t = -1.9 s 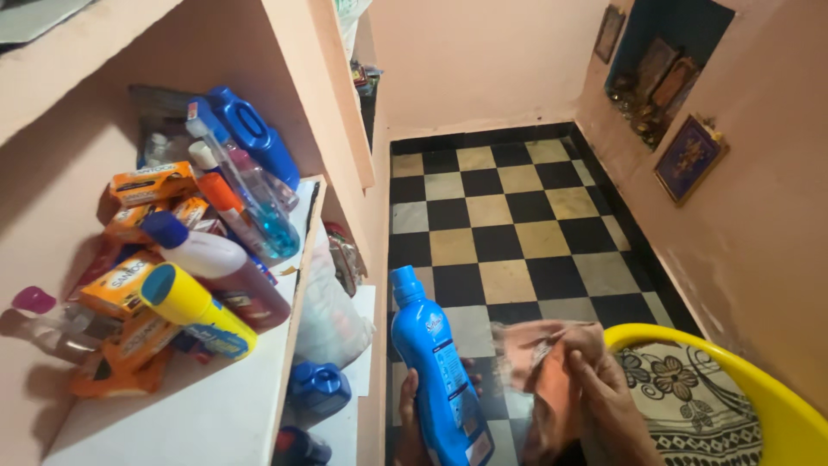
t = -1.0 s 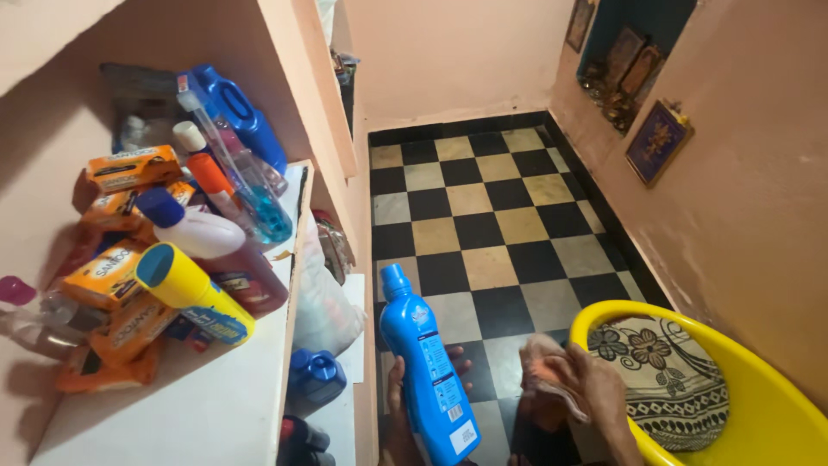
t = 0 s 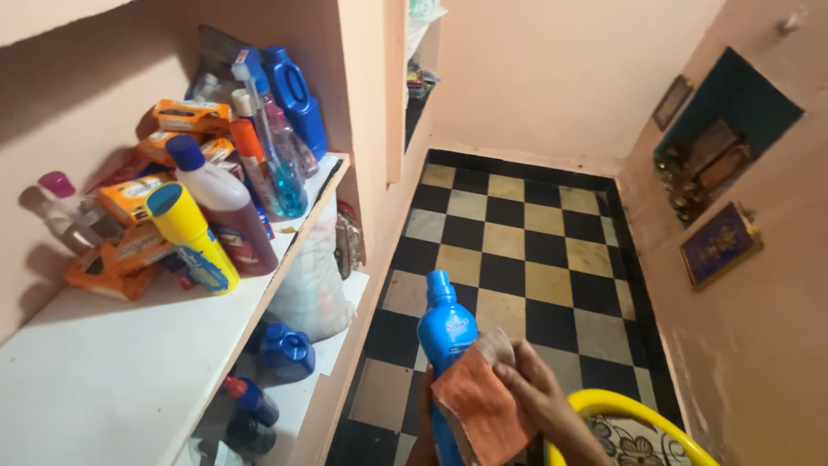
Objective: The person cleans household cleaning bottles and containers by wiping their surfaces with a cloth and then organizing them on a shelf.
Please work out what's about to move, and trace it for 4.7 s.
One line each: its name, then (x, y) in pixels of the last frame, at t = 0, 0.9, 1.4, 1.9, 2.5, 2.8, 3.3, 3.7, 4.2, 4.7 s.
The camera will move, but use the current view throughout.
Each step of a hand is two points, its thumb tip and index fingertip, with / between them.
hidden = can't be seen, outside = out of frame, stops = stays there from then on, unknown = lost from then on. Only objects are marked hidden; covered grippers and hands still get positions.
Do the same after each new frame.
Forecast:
blue Softouch fabric conditioner bottle: (453, 369) (463, 358) (459, 350) (425, 343) (409, 338) (399, 330) (416, 347) (444, 366) (469, 376) (466, 369)
orange cleaning cloth: (481, 401) (478, 410) (475, 381) (436, 328) (406, 281) (423, 334) (489, 339) (502, 362) (525, 367) (472, 374)
left hand: (427, 368)/(479, 358) (426, 359)/(473, 347) (437, 350)/(483, 339) (439, 368)/(438, 340) (386, 334)/(424, 332) (380, 326)/(421, 327) (390, 329)/(440, 337) (412, 354)/(478, 350) (433, 360)/(494, 354) (436, 367)/(488, 357)
right hand: (499, 368)/(492, 349) (522, 393)/(502, 384) (481, 374)/(532, 336) (428, 340)/(438, 297) (394, 309)/(405, 273) (427, 329)/(429, 310) (513, 324)/(526, 297) (486, 348)/(503, 321) (519, 341)/(534, 329) (472, 389)/(486, 349)

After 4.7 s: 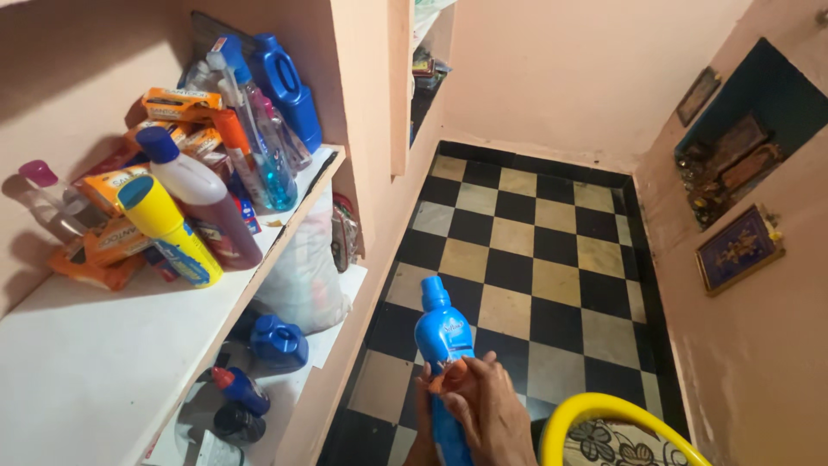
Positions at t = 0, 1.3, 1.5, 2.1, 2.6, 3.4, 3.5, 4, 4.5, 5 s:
blue Softouch fabric conditioner bottle: (450, 371) (381, 361) (372, 362) (404, 347) (432, 334) (433, 330) (432, 335) (418, 351) (424, 326) (360, 308)
orange cleaning cloth: (453, 378) (451, 363) (479, 367) (413, 377) (459, 322) (447, 364) (443, 387) (441, 234) (454, 252) (423, 352)
left hand: (418, 369)/(473, 360) (351, 338)/(403, 342) (343, 335)/(396, 340) (377, 333)/(422, 336) (409, 340)/(448, 328) (407, 334)/(453, 313) (405, 331)/(459, 312) (386, 344)/(445, 341) (423, 365)/(416, 332) (353, 307)/(340, 300)
right hand: (451, 393)/(470, 354) (465, 382)/(478, 362) (462, 375)/(487, 372) (417, 338)/(421, 344) (443, 341)/(447, 292) (440, 360)/(430, 333) (440, 371)/(430, 352) (439, 238)/(429, 219) (426, 270)/(446, 250) (399, 378)/(428, 325)

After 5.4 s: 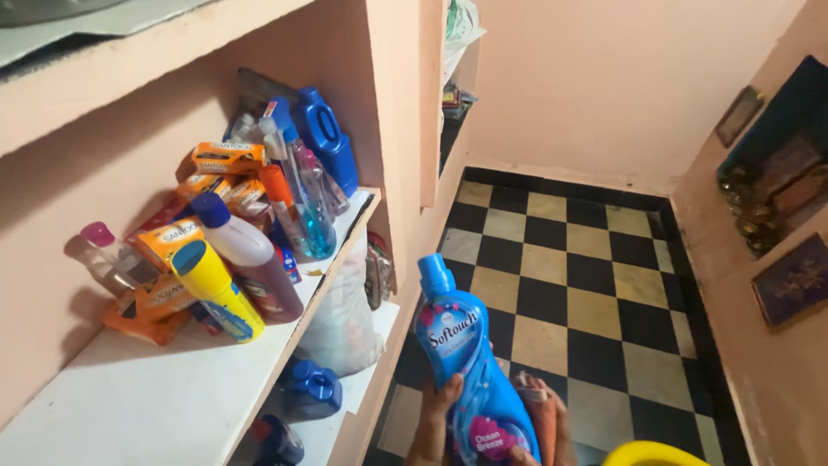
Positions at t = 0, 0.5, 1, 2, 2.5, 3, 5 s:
blue Softouch fabric conditioner bottle: (470, 373) (523, 359) (543, 393) (428, 411) (426, 407) (444, 391) (459, 420)
orange cleaning cloth: (538, 414) (533, 402) (548, 341) (484, 465) outside (462, 465) outside
left hand: (458, 378)/(453, 349) (506, 352)/(510, 334) (507, 364)/(540, 368) (396, 383)/(438, 389) (382, 384)/(434, 372) (407, 392)/(451, 385) (441, 418)/(447, 402)
right hand: (514, 441)/(531, 382) (520, 420)/(512, 403) (539, 378)/(533, 346) outside/(490, 441) outside/(498, 453) outside/(464, 451) outside

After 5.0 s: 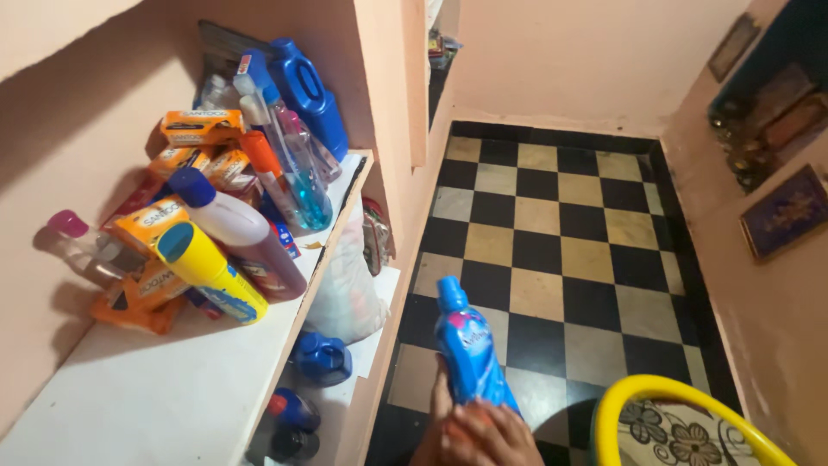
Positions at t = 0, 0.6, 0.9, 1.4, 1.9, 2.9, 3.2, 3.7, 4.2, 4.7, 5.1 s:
blue Softouch fabric conditioner bottle: (476, 373) (419, 384) (436, 393) (494, 414) (486, 348) (560, 380) (576, 388) (540, 365) (509, 349) (535, 321) (530, 338)
orange cleaning cloth: (472, 426) (491, 408) (501, 408) (517, 408) (533, 408) (605, 295) (605, 285) (604, 283) (556, 326) (569, 334) (573, 324)
left hand: (459, 372)/(462, 356) (369, 357)/(429, 341) (390, 360)/(444, 359) (447, 415)/(463, 384) (489, 396)/(461, 357) (536, 438)/(495, 387) (516, 429)/(513, 397) (529, 420)/(485, 371) (474, 374)/(489, 382) (535, 382)/(485, 340) (537, 396)/(493, 352)
right hand: (464, 450)/(447, 425) (512, 425)/(504, 392) (504, 423)/(483, 403) (521, 427)/(499, 394) (502, 422)/(538, 378) (623, 319)/(607, 272) (632, 315)/(593, 272) (587, 294)/(590, 265) (538, 333)/(552, 302) (552, 330)/(563, 302) (546, 330)/(584, 288)

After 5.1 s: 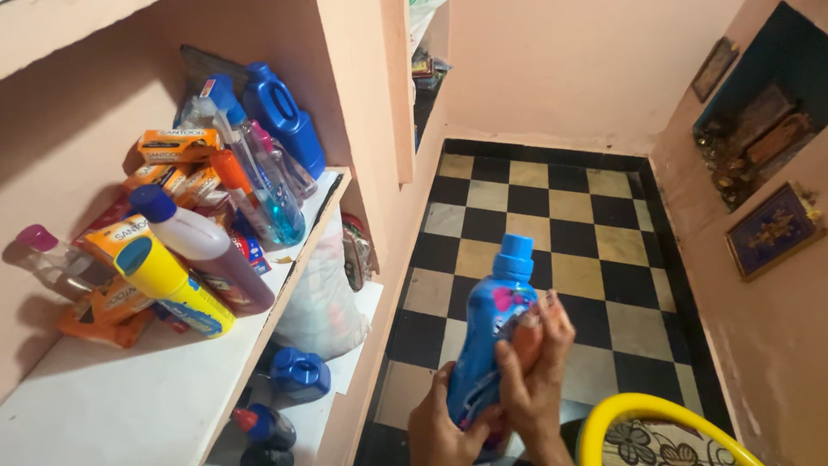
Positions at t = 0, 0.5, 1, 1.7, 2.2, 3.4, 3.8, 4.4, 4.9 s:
blue Softouch fabric conditioner bottle: (492, 349) (501, 361) (465, 350) (486, 362) (476, 351) (482, 379) (457, 374) (478, 367) (500, 383)
orange cleaning cloth: (528, 337) (550, 362) (510, 351) (540, 327) (523, 377) (485, 352) (471, 389) (452, 440) (490, 333)
left hand: (495, 408)/(456, 364) (489, 407)/(507, 390) (476, 387)/(485, 367) (485, 409)/(458, 379) (463, 415)/(439, 349) (418, 403)/(480, 371) (413, 401)/(486, 360) (430, 390)/(496, 358) (467, 375)/(510, 357)
right hand: (502, 342)/(539, 301) (588, 320)/(511, 293) (500, 381)/(513, 329) (545, 336)/(536, 304) (521, 402)/(505, 352) (467, 382)/(468, 353) (461, 445)/(458, 412) (460, 418)/(460, 377) (481, 374)/(476, 344)

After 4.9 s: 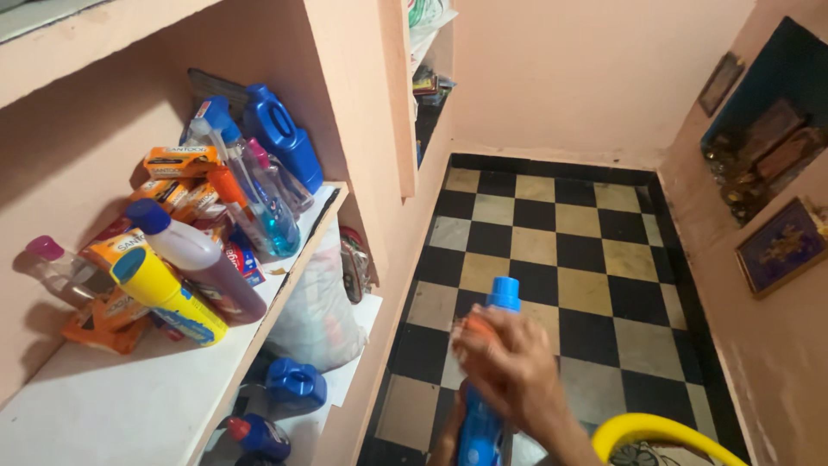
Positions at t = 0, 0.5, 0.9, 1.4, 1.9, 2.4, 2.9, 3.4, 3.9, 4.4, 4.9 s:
blue Softouch fabric conditioner bottle: (489, 388) (489, 407) (489, 413) (493, 411) (486, 397) (481, 368) (444, 353) (423, 352) (408, 383) (407, 378) (431, 365)
orange cleaning cloth: (476, 337) (491, 322) (538, 313) (545, 333) (470, 362) (475, 432) (459, 424) (361, 439) (363, 462) (363, 465) (458, 436)
left hand: (455, 378)/(501, 363) (453, 393)/(509, 404) (449, 399)/(527, 432) (448, 400)/(516, 411) (424, 423)/(446, 386) (447, 375)/(505, 372) (407, 349)/(469, 332) (377, 342)/(455, 348) (375, 367)/(434, 379) (371, 373)/(432, 401) (433, 397)/(409, 346)
right hand: (466, 377)/(462, 347) (480, 350)/(485, 331) (537, 319)/(535, 292) (542, 341)/(535, 316) (468, 394)/(465, 368) (470, 447)/(461, 427) (444, 444)/(447, 409) (354, 450)/(356, 434) (366, 465)/(369, 459) outside/(361, 449) (444, 437)/(491, 396)

